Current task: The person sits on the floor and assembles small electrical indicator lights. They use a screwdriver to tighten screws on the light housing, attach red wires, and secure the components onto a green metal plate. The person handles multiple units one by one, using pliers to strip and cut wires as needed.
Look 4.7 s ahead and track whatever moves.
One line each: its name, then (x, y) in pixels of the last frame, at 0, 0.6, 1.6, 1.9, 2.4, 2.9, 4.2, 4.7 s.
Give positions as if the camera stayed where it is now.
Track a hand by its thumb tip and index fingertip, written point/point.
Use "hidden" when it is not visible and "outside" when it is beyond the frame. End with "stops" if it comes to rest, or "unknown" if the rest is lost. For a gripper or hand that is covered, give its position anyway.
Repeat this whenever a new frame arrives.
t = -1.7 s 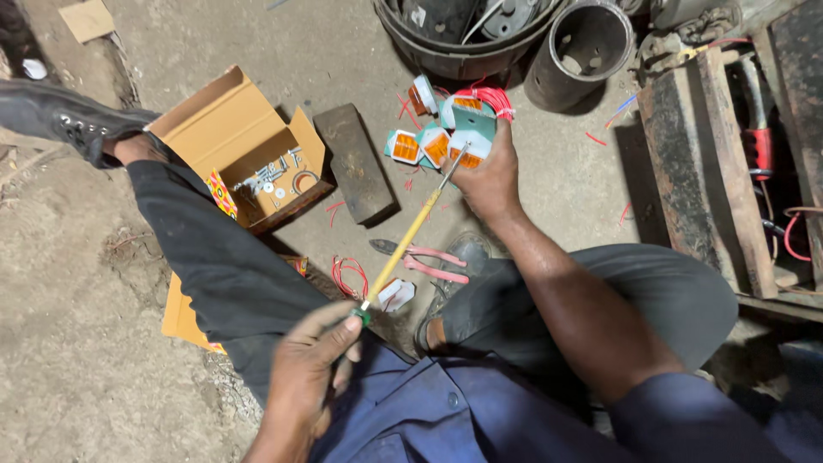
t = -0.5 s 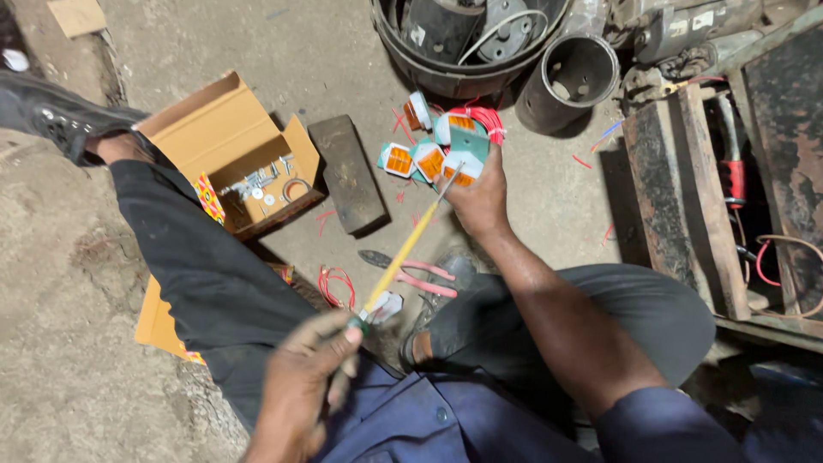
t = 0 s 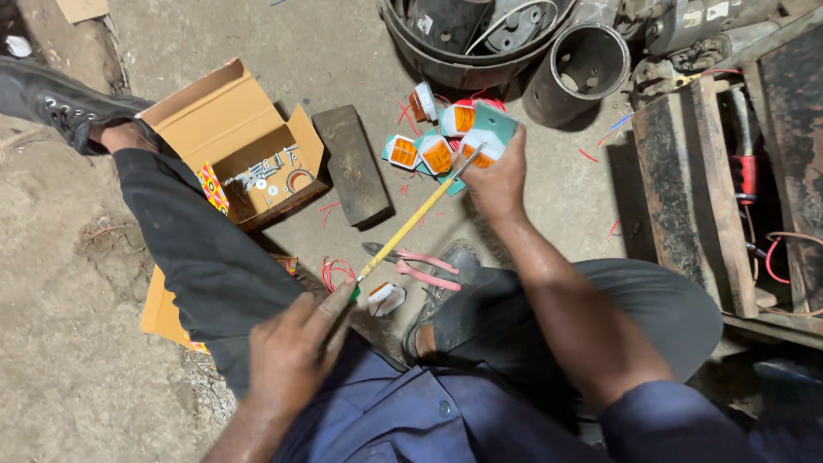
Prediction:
screwdriver with yellow shaft and green handle: (386, 250) (388, 259) (392, 278) (361, 290) (325, 294) (351, 281) (470, 280) (495, 281)
amber indicator light on green metal plate: (480, 152) (473, 158) (455, 177) (435, 206) (381, 237) (390, 240) (425, 230) (433, 227)
left hand: (348, 316)/(341, 284) (342, 313)/(341, 296) (354, 329)/(360, 320) (333, 340)/(325, 321) (279, 316)/(276, 306) (389, 313)/(374, 300) (425, 223)/(413, 210) (451, 224)/(419, 218)
right hand: (454, 157)/(488, 123) (448, 162)/(482, 127) (435, 190)/(462, 148) (420, 223)/(436, 179) (369, 244)/(381, 197) (375, 253)/(390, 198) (517, 317)/(507, 295) (538, 327)/(519, 283)

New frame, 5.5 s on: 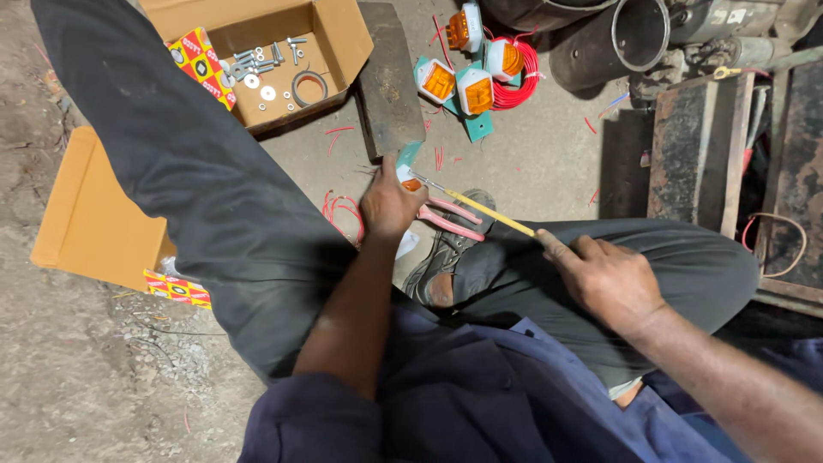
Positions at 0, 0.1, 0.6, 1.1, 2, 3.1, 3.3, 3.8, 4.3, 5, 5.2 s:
screwdriver with yellow shaft and green handle: (517, 226) (511, 229) (492, 235) (461, 233) (447, 238) (441, 223) (435, 234) (432, 228) (427, 231) (436, 213) (432, 225)
amber indicator light on green metal plate: (408, 180) (404, 183) (389, 185) (362, 189) (346, 187) (335, 179) (336, 185) (331, 169) (325, 162) stops
left hand: (422, 187)/(394, 156) (420, 190)/(394, 158) (402, 191)/(383, 166) (373, 201)/(354, 172) (360, 196)/(338, 170) (352, 185)/(326, 167) (347, 186)/(322, 165) (346, 177)/(320, 155) (338, 169)/(315, 149) (344, 168)/(315, 147) (346, 171)/(314, 144)
right hand: (556, 264)/(539, 230) (550, 267)/(532, 233) (520, 247)/(507, 243) (515, 273)/(485, 240) (475, 248)/(461, 239) (465, 251)/(459, 240) (461, 250)/(451, 240) (459, 245)/(450, 231) (455, 242)/(441, 237) (467, 252)/(457, 227) (460, 241)/(453, 226)

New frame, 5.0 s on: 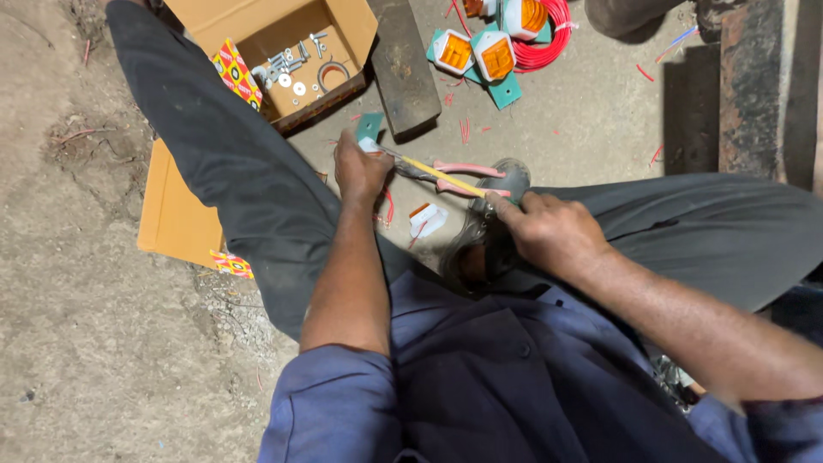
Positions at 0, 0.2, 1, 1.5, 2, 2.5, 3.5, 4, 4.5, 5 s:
screwdriver with yellow shaft and green handle: (472, 189) (470, 202) (466, 190) (469, 192) (470, 194) (475, 183) (470, 115) (467, 85) (488, 88) (510, 206)
amber indicator light on green metal plate: (368, 147) (370, 150) (368, 148) (370, 150) (368, 145) (366, 150) (419, 153) (444, 173) (441, 182) (396, 152)
left hand: (387, 157)/(359, 139) (390, 159)/(359, 137) (386, 158)/(359, 140) (386, 159)/(359, 140) (385, 154)/(357, 136) (385, 159)/(355, 137) (394, 132)/(407, 129) (429, 183)/(392, 126) (457, 204)/(441, 165) (415, 161)/(387, 140)
right hand: (507, 227)/(494, 202) (498, 216)/(492, 202) (505, 225)/(491, 202) (504, 228)/(494, 203) (497, 229)/(494, 208) (506, 216)/(500, 191) (450, 178)/(465, 163) (475, 170)/(487, 144) (484, 161)/(491, 148) (543, 239)/(541, 215)

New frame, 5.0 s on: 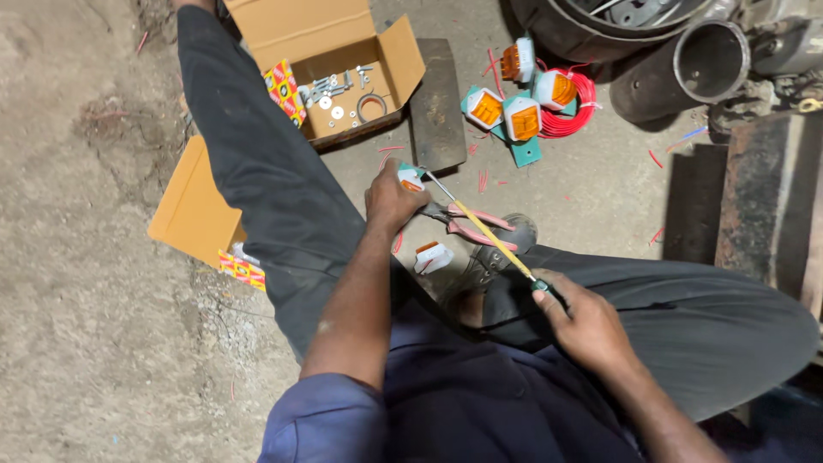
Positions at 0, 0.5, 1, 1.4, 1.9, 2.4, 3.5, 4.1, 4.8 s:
screwdriver with yellow shaft and green handle: (512, 257) (509, 259) (508, 259) (509, 263) (507, 261) (501, 260) (482, 251) (484, 245) (473, 231)
amber indicator light on green metal plate: (410, 184) (417, 182) (418, 181) (421, 181) (414, 182) (408, 179) (390, 176) (389, 176) (382, 175)
left hand: (427, 197)/(403, 171) (431, 193)/(409, 172) (432, 193)/(410, 173) (428, 193)/(415, 166) (419, 191)/(405, 171) (415, 190)/(401, 166) (400, 182)/(385, 163) (404, 184)/(401, 168) (392, 188)/(392, 174)
right hand: (539, 296)/(540, 271) (536, 296)/(537, 271) (534, 296)/(535, 271) (534, 299)/(538, 275) (533, 289)/(543, 278) (527, 277)/(534, 292) (507, 270)/(505, 291) (511, 267)/(510, 265) (512, 267)/(500, 245)

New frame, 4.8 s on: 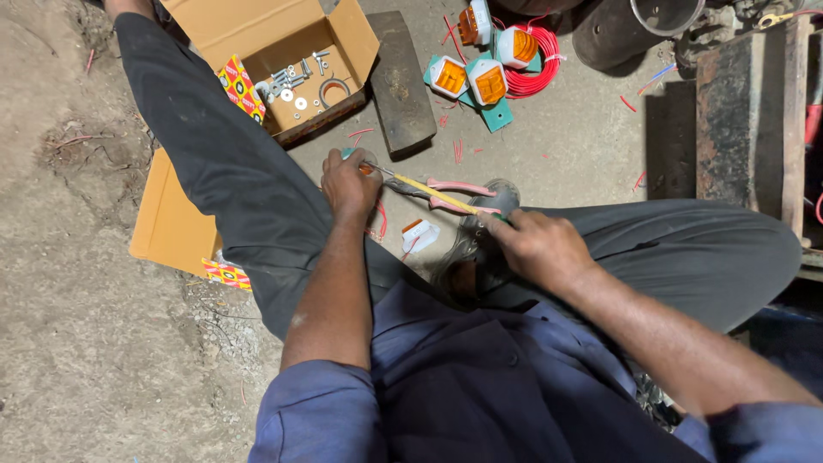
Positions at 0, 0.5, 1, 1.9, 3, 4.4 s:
screwdriver with yellow shaft and green handle: (458, 205) (463, 204) (464, 215) (470, 219) (468, 218) (460, 224)
right hand: (502, 235)/(487, 214) (499, 231)/(491, 214) (506, 248)/(489, 224) (504, 247)/(505, 226) (510, 257)/(492, 227) (487, 240)/(481, 228)

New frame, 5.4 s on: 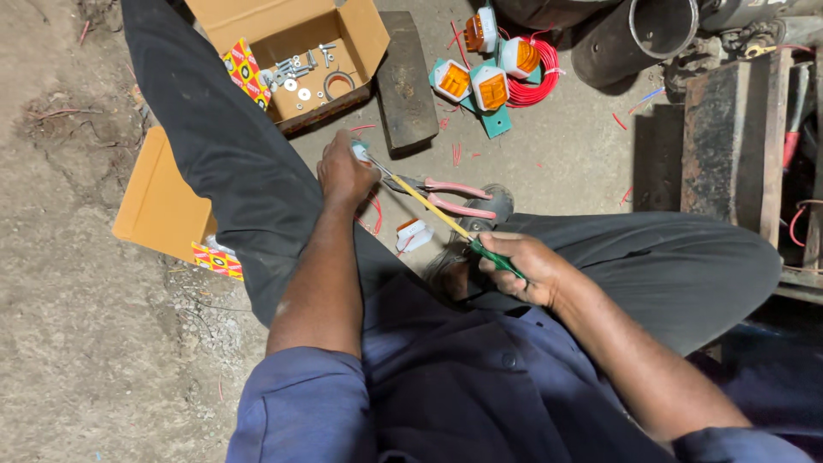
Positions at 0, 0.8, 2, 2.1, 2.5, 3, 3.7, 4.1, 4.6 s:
screwdriver with yellow shaft and green handle: (451, 224) (455, 214) (450, 216) (455, 212) (448, 221) (453, 215) (453, 206) (449, 216) (446, 219)
right hand: (478, 238)/(470, 239) (479, 238)/(476, 223) (481, 233)/(470, 220) (481, 237)/(475, 219) (477, 233)/(471, 227) (482, 228)/(472, 232) (477, 242)/(476, 223) (477, 231)/(472, 231) (473, 238)/(463, 228)

